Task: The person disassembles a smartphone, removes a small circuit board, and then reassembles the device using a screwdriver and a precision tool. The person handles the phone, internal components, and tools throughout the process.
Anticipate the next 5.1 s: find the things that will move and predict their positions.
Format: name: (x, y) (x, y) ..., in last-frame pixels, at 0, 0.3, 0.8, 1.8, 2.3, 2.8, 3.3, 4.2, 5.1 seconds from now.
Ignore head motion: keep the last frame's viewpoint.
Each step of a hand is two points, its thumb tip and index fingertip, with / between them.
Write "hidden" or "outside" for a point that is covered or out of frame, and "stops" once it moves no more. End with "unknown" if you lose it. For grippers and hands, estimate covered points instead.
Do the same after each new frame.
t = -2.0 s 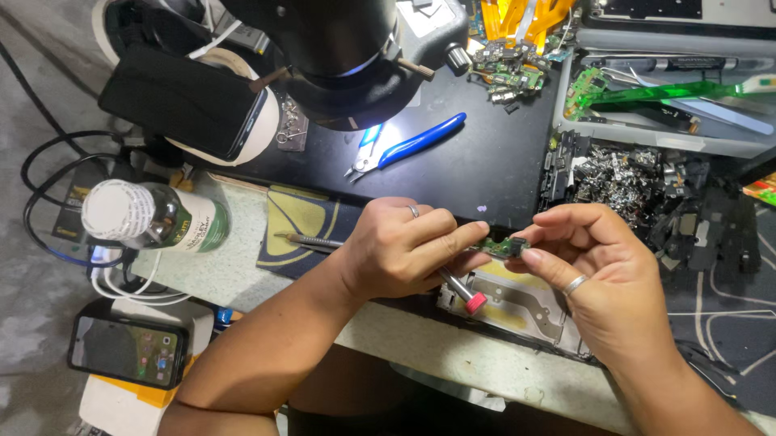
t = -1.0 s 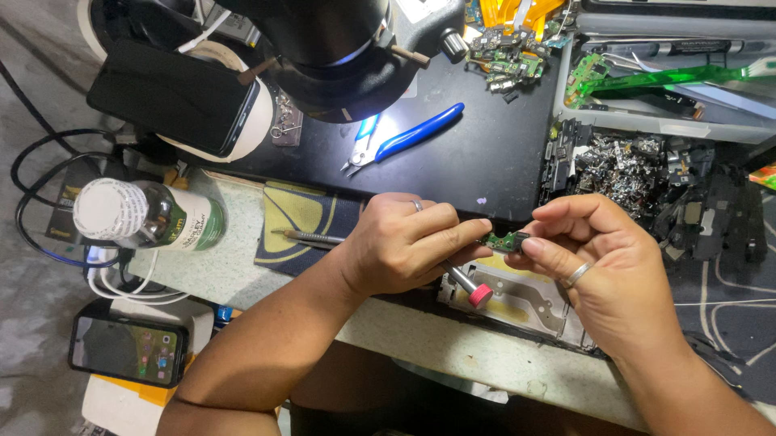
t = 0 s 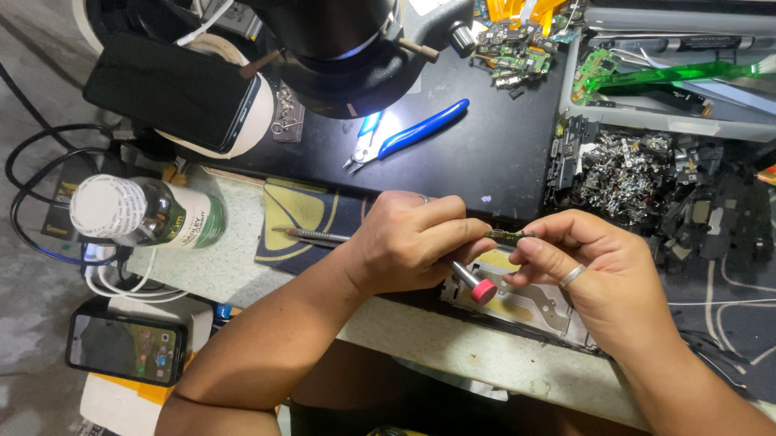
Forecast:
red-capped precision screwdriver: (462, 272) (463, 270) (471, 279) (471, 277) (475, 274) (476, 280) (476, 282) (478, 279) (479, 276)
left hand: (488, 247)/(482, 235) (491, 248)/(487, 228) (491, 249)/(494, 238) (497, 255)/(480, 248) (496, 264)/(485, 239) (493, 260)/(482, 248) (494, 260)/(485, 246) (470, 248)/(488, 234) (475, 248)/(485, 235)
right hand: (533, 247)/(523, 236) (525, 246)/(522, 236) (516, 257)/(513, 247) (515, 261)/(517, 256) (534, 248)/(531, 257) (537, 250)/(535, 263) (536, 253)/(531, 267) (523, 264)/(518, 251) (519, 263)/(524, 252)

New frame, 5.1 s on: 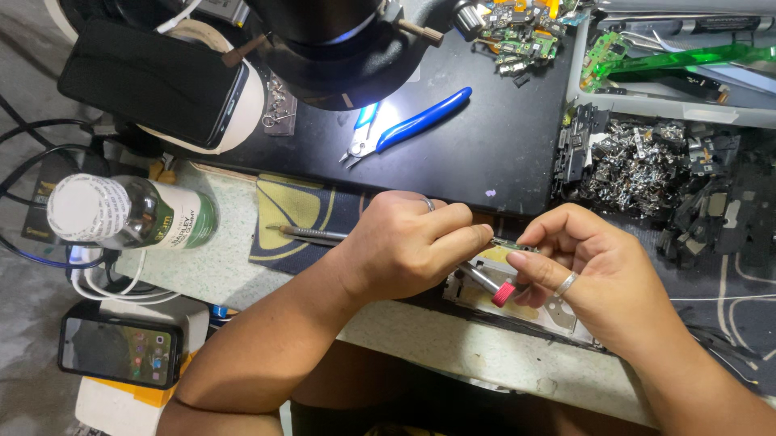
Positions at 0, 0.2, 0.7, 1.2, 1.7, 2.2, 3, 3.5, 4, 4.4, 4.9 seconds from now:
small green circuit board: (513, 246) (513, 246) (512, 246) (528, 198) (499, 85) (515, 91) stops
red-capped precision screwdriver: (478, 276) (477, 276) (478, 278) (455, 259) (444, 256) (450, 271) (485, 291) (476, 274) (462, 284) (471, 305) (448, 229)
stripped silver phone frame with black patch: (521, 300) (521, 300) (521, 300) (521, 300) (521, 300) (521, 300) (563, 316) (532, 313) (572, 295) (549, 313) (556, 307)
left hand: (474, 246)/(484, 232) (474, 246)/(484, 232) (467, 246)/(483, 231) (461, 225)/(480, 213) (452, 227)/(466, 209) (493, 230)/(461, 229) (500, 314)/(496, 246) (490, 275)/(482, 254) (496, 305)/(491, 280) (487, 325)/(459, 293) (467, 233)/(453, 221)
right hand: (518, 259)/(523, 247) (519, 259)/(524, 248) (516, 267)/(522, 243) (537, 220)/(562, 196) (529, 93)/(555, 40) (647, 181)/(678, 225) (616, 229)/(634, 219) (547, 285)/(552, 257) (604, 330)/(615, 300) (602, 333)/(595, 295) (685, 228)/(694, 205)

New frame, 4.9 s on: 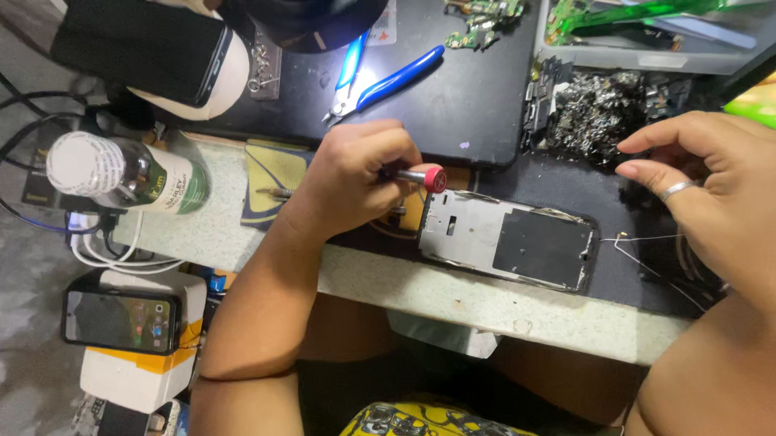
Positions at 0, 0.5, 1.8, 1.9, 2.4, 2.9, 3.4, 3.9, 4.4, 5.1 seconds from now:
red-capped precision screwdriver: (406, 176) (448, 225) (412, 227) (413, 227) (412, 223) (413, 221) (414, 221) (417, 219) (417, 222) (420, 225)
stripped silver phone frame with black patch: (507, 242) (499, 246) (490, 240) (491, 244) (474, 233) (503, 227) (479, 243) (503, 241) (503, 246) (503, 248)
thin peeled adhesive strips: (509, 205) (517, 210) (480, 198) (488, 204) (487, 218) (485, 232) (484, 245) (544, 282) (572, 268) (530, 212)
left hand: (424, 180)/(409, 166) (449, 218)/(459, 189) (414, 241)/(427, 214) (417, 241)/(431, 211) (419, 238)/(430, 209) (421, 234)/(430, 206) (420, 235)/(432, 205) (422, 231)/(430, 208) (424, 236)/(431, 207) (428, 237)/(436, 211)
right hand: (625, 164)/(631, 141) (539, 221)/(542, 207) (506, 193)/(506, 191) (520, 198)/(519, 197) (487, 268)/(478, 258) (492, 277)/(474, 267) (500, 239)/(498, 235) (565, 300)/(569, 279) (588, 264)/(587, 262) (554, 222)/(557, 209)

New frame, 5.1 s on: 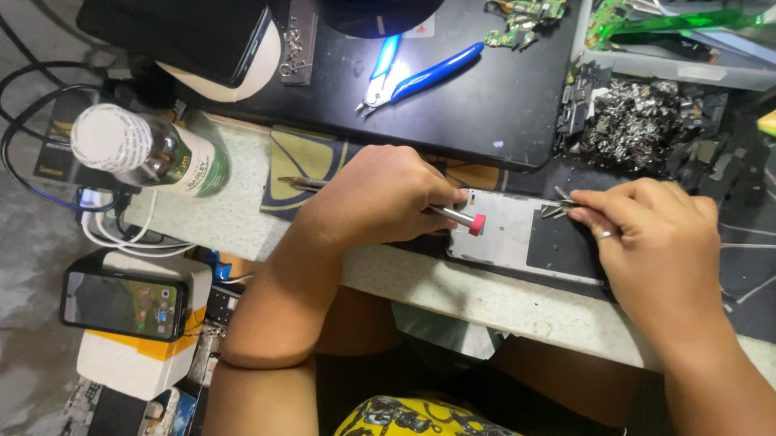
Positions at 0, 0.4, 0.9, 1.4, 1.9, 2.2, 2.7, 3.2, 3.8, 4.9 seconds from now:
stripped silver phone frame with black patch: (533, 240) (535, 236) (516, 235) (532, 216) (529, 223) (537, 237) (534, 227) (541, 242) (541, 244) (532, 239)
thin peeled adhesive strips: (560, 206) (626, 180) (505, 192) (464, 257) (484, 255) (615, 232) hidden hidden (680, 281) hidden
right hand: (579, 218)/(582, 205) (653, 187)/(651, 193) (522, 200)/(518, 192) (488, 260)/(483, 245) (513, 262)/(504, 245) (634, 233)/(640, 231) (483, 269)/(473, 258) (716, 280)/(713, 266) (706, 285)/(702, 272) (599, 294)/(602, 232)

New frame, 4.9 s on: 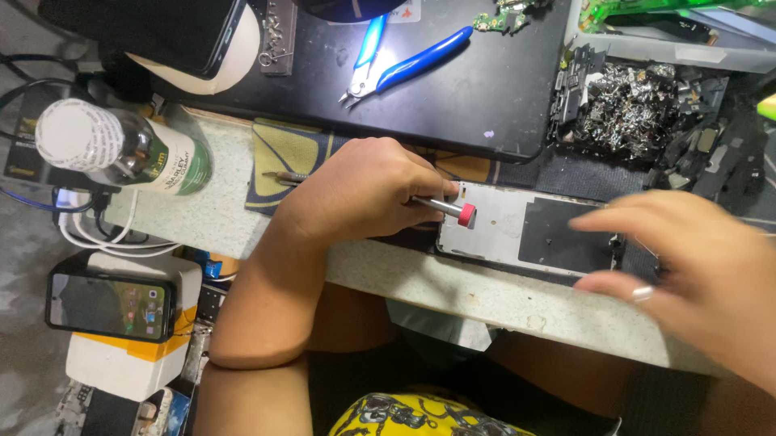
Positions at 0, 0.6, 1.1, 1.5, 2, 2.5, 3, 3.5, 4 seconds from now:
red-capped precision screwdriver: (435, 205) (397, 161) (409, 158) (399, 169) (397, 181) (383, 149) (338, 236) (329, 233) (329, 233)
stripped silver phone frame with black patch: (527, 231) (508, 229) (513, 226) (567, 224) hidden hidden hidden hidden hidden
left hand: (440, 218)/(455, 191) (401, 168)/(416, 145) (410, 167)/(424, 141) (424, 133)/(420, 117) (426, 125)/(424, 115) (431, 163)/(399, 113) (355, 243)/(354, 217) (366, 177)/(363, 166) (374, 177)/(373, 161)
right hand: (595, 285)/(598, 223) (530, 272)/(514, 214) (519, 276)/(508, 208) (597, 279)/(578, 210) (652, 129)/(679, 84) (523, 161)/(531, 155) (445, 193)/(449, 190) (403, 221)/(394, 213) (417, 198)/(415, 194)

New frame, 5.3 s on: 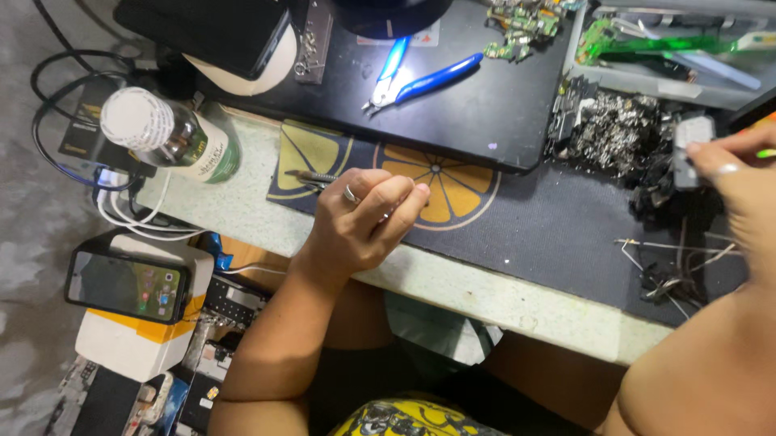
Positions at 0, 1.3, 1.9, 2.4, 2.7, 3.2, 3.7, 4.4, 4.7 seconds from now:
red-capped precision screwdriver: (355, 214) (355, 214) (355, 214) (355, 214) (355, 214) (365, 204) (372, 197) (480, 222) hidden
phone chassis with blue board and white wire: hidden (216, 388) (232, 365) (230, 367) (261, 311) (459, 175) (532, 106) (487, 141) (441, 193)
gray ribbed precision knife: (315, 177) (315, 177) (315, 177) (315, 177) (315, 177) (315, 177) (365, 202) hidden hidden
slim silver metal tool: (375, 197) (375, 197) (375, 197) (375, 197) (375, 197) (383, 202) (388, 206) (486, 234) hidden
left hand: (415, 197)/(423, 189) (232, 333)/(219, 326) (248, 386)/(209, 356) (243, 381)/(203, 344) (267, 350)/(255, 290) (439, 216)/(464, 157) (354, 202)/(374, 175) (441, 214)/(451, 185) (408, 236)/(432, 169)
right hand: (699, 148)/(709, 160) (570, 169)/(584, 157) (575, 167)/(578, 154) (566, 166)/(572, 156) (524, 178)/(528, 164) (506, 189)/(497, 161) (592, 129)/(574, 95) (542, 159)/(531, 127) (492, 197)/(480, 172)

